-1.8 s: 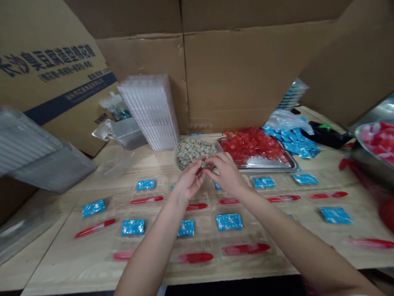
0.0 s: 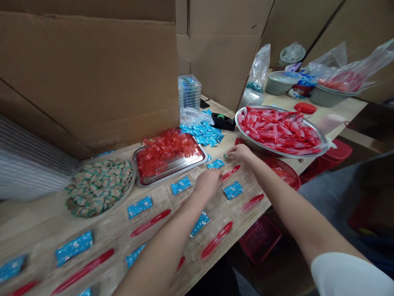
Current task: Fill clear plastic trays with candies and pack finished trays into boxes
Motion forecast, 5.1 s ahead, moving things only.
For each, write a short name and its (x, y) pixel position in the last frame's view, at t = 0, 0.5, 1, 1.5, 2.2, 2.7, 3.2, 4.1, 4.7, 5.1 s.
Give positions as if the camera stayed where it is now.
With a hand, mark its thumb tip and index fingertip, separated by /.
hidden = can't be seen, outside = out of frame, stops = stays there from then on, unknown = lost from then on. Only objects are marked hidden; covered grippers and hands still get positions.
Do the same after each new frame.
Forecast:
left hand: (220, 178)/(222, 179) (220, 179)/(221, 179) (219, 178)/(221, 178) (220, 177)/(222, 178) (220, 176)/(222, 178) (190, 203)/(198, 198) (60, 230)/(71, 221) (90, 183)/(87, 182) (87, 189)/(86, 185) (86, 187)/(82, 184)
right hand: (228, 155)/(228, 155) (229, 156)/(229, 157) (229, 154)/(228, 152) (228, 156)/(226, 155) (228, 157)/(227, 156) (213, 161)/(212, 162) (113, 175)/(112, 174) (85, 182)/(93, 176) (78, 180)/(87, 179) (71, 188)/(88, 183)

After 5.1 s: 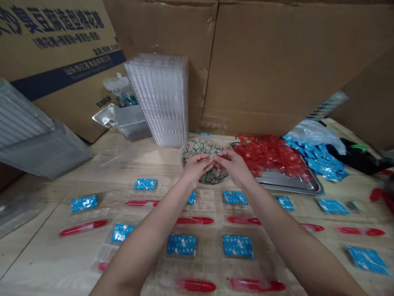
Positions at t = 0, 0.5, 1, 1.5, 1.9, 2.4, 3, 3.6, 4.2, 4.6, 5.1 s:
small stack of green-and-beige wrapped candies: (213, 158) (216, 157) (199, 156) (202, 158) (204, 156) (209, 156) (216, 159) (223, 163) (271, 173) (320, 202) (305, 203)
left hand: (212, 160)/(211, 156) (211, 154)/(210, 154) (199, 152)/(197, 152) (204, 156)/(201, 155) (206, 155)/(204, 155) (206, 156)/(204, 154) (216, 161)/(214, 157) (222, 160)/(225, 160) (261, 174)/(267, 178) (316, 233)/(320, 225) (304, 230)/(311, 224)
right hand: (212, 157)/(216, 158) (215, 154)/(215, 154) (218, 173)/(215, 172) (222, 167)/(218, 168) (216, 159)/(215, 159) (214, 155)/(213, 158) (217, 161)/(217, 157) (229, 168)/(223, 161) (291, 181)/(285, 173) (330, 208)/(324, 205) (319, 206)/(310, 207)

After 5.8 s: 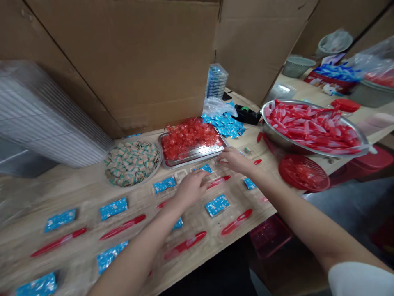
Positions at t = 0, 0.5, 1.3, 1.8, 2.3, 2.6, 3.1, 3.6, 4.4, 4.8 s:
small stack of green-and-beige wrapped candies: hidden hidden hidden (111, 163) (123, 159) (125, 161) (123, 162) (122, 162) (120, 165) (119, 165)
left hand: (209, 183)/(212, 175) (210, 186)/(215, 177) (120, 178)/(126, 171) (114, 164)/(115, 157) (122, 161)/(122, 158) (124, 162)/(122, 159) (119, 161)/(118, 159) (120, 161)/(120, 159) (119, 164)/(120, 162) (114, 164)/(114, 162)
right hand: (219, 163)/(218, 161) (225, 161)/(223, 160) (141, 155)/(141, 155) (134, 148)/(136, 148) (121, 158)/(128, 158) (123, 158)/(130, 159) (122, 158)/(127, 159) (120, 156)/(124, 158) (117, 165)/(123, 164) (120, 159)/(123, 160)

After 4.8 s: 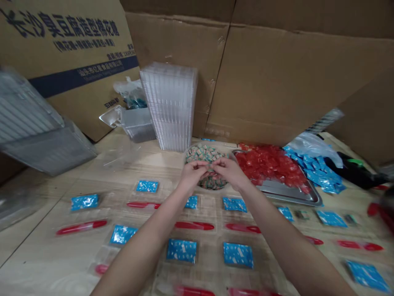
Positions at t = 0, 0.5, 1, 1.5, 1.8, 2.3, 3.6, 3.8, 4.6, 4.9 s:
small stack of green-and-beige wrapped candies: (210, 168) (202, 163) (209, 164) (204, 164) (203, 162) (224, 176) outside outside outside outside
left hand: (209, 165)/(208, 163) (204, 165)/(202, 162) (208, 165)/(207, 163) (203, 164)/(203, 163) (204, 163)/(202, 162) (217, 168)/(214, 169) outside outside outside outside
right hand: (211, 162)/(212, 164) (216, 148)/(212, 150) (209, 166)/(211, 160) (217, 156)/(214, 156) (215, 155)/(213, 156) (220, 171)/(219, 170) outside outside outside outside

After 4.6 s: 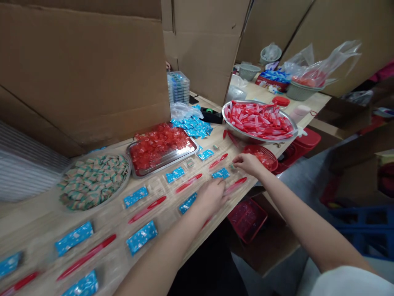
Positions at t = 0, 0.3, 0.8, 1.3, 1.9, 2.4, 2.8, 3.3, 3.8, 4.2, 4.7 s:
left hand: (229, 197)/(227, 188) (230, 198)/(227, 188) (230, 199)/(227, 187) (229, 199)/(227, 188) (110, 189)/(117, 180) (83, 199)/(89, 193) (79, 179)/(84, 172) (86, 179)/(84, 177) (81, 181)/(78, 179) stops
right hand: (236, 164)/(235, 162) (234, 165)/(232, 165) (235, 165)/(235, 165) (236, 164)/(235, 164) (192, 165)/(190, 166) (113, 173)/(110, 171) (79, 177)/(89, 174) (78, 177)/(90, 174) (78, 178)/(88, 176) (75, 181)/(85, 180) (77, 181)/(89, 180)

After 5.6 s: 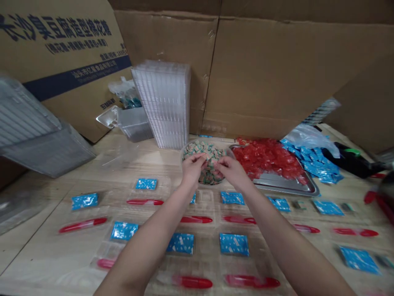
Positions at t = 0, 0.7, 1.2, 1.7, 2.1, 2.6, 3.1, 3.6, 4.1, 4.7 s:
small stack of green-and-beige wrapped candies: (206, 157) (210, 163) (198, 156) (221, 167) (274, 207) (336, 265) (334, 261) (331, 258) (333, 261) hidden
left hand: (206, 156)/(207, 155) (211, 161)/(209, 160) (200, 156)/(198, 155) (218, 164)/(217, 163) (277, 210)/(268, 203) (319, 270)/(325, 262) (313, 269)/(322, 265) (314, 271)/(323, 267) (298, 248)/(305, 248) (199, 171)/(203, 167)
right hand: (211, 164)/(217, 167) (208, 165)/(213, 168) (214, 164)/(213, 166) (219, 164)/(223, 165) (276, 208)/(270, 205) (343, 267)/(337, 263) (339, 261)/(331, 257) (338, 260)/(332, 257) (340, 257)/(331, 251) (226, 160)/(223, 158)

